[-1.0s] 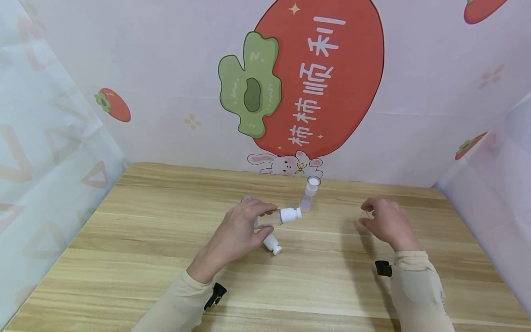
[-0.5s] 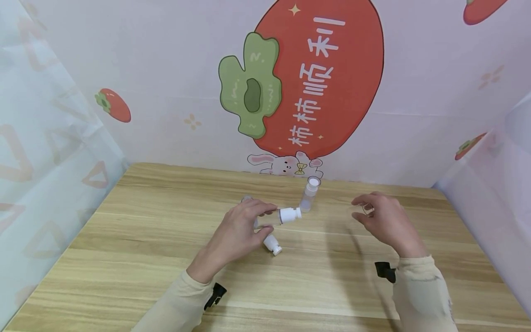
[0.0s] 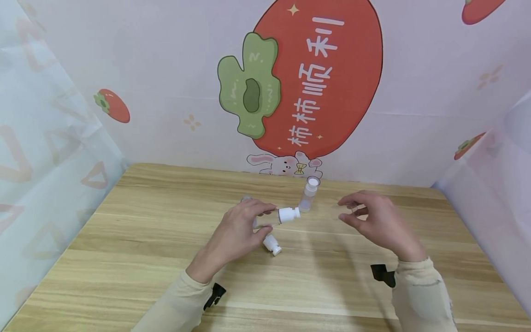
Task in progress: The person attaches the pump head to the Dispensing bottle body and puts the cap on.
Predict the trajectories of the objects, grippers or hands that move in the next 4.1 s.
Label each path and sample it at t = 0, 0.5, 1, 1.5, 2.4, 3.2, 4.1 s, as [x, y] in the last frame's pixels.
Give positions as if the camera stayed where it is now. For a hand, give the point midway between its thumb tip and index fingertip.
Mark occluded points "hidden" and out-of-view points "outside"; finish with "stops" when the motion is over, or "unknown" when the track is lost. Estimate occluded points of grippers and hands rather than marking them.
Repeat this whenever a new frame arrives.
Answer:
clear plastic cap: [342, 211] [328, 213] [318, 212] [312, 213] [303, 217] [298, 220] [297, 219]
right hand: [337, 214] [323, 214] [313, 213] [307, 215] [297, 220] [291, 222] [290, 222]

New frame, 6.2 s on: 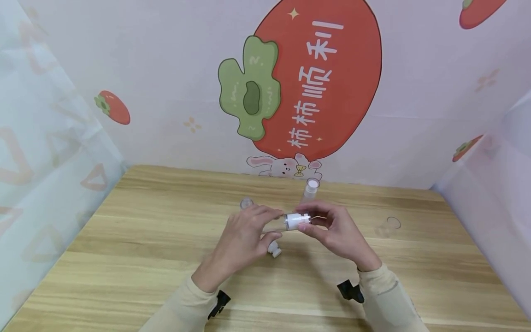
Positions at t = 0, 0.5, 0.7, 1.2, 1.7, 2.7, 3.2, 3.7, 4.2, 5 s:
clear bottle with white pump: [282, 223] [280, 217] [279, 214] [277, 209] [279, 208] [291, 196] stops
clear plastic cap: [299, 220] [296, 212] [293, 205] [284, 196] [286, 196] [295, 186] stops
left hand: [280, 226] [277, 223] [278, 219] [275, 214] [277, 214] [289, 198] [289, 194] [289, 195] [289, 196] [285, 189]
right hand: [293, 221] [300, 216] [302, 215] [304, 214] [302, 218] [308, 236] [308, 241] [309, 244] [308, 246] [300, 246]

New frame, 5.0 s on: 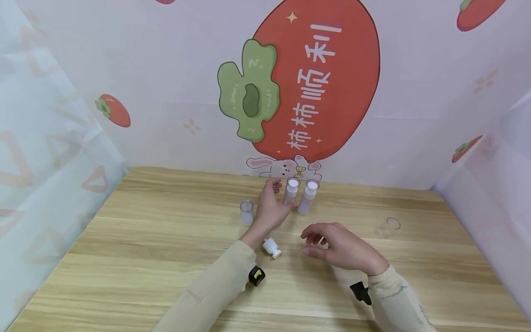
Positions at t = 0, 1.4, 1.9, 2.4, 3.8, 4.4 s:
left hand: [284, 191] [251, 192] [247, 203] [248, 208] [250, 206] [252, 207]
right hand: [300, 247] [281, 236] [276, 234] [275, 236] [265, 249] [268, 249]

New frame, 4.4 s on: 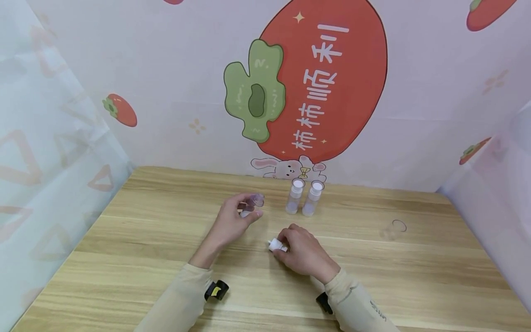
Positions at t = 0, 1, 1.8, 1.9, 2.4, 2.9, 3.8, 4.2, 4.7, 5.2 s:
clear bottle body: [252, 205] [254, 204] [260, 210] [261, 212] [265, 216] [266, 219] [271, 220] stops
white pump head: [277, 245] [294, 219] [305, 212] [305, 212] [304, 212] [302, 214] [298, 217] [296, 219] stops
left hand: [257, 207] [258, 205] [264, 212] [264, 214] [264, 220] [267, 221] [270, 223] [272, 224] [273, 226] [276, 226]
right hand: [273, 250] [288, 223] [298, 215] [298, 215] [296, 216] [295, 219] [291, 221] stops

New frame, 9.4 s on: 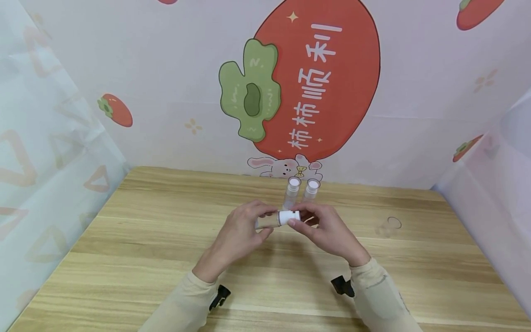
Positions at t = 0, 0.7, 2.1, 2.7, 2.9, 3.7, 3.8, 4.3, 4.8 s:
right hand: [284, 221] [286, 220] [285, 222] [285, 222] [286, 223] [295, 220] [298, 218] [320, 217] [354, 213]

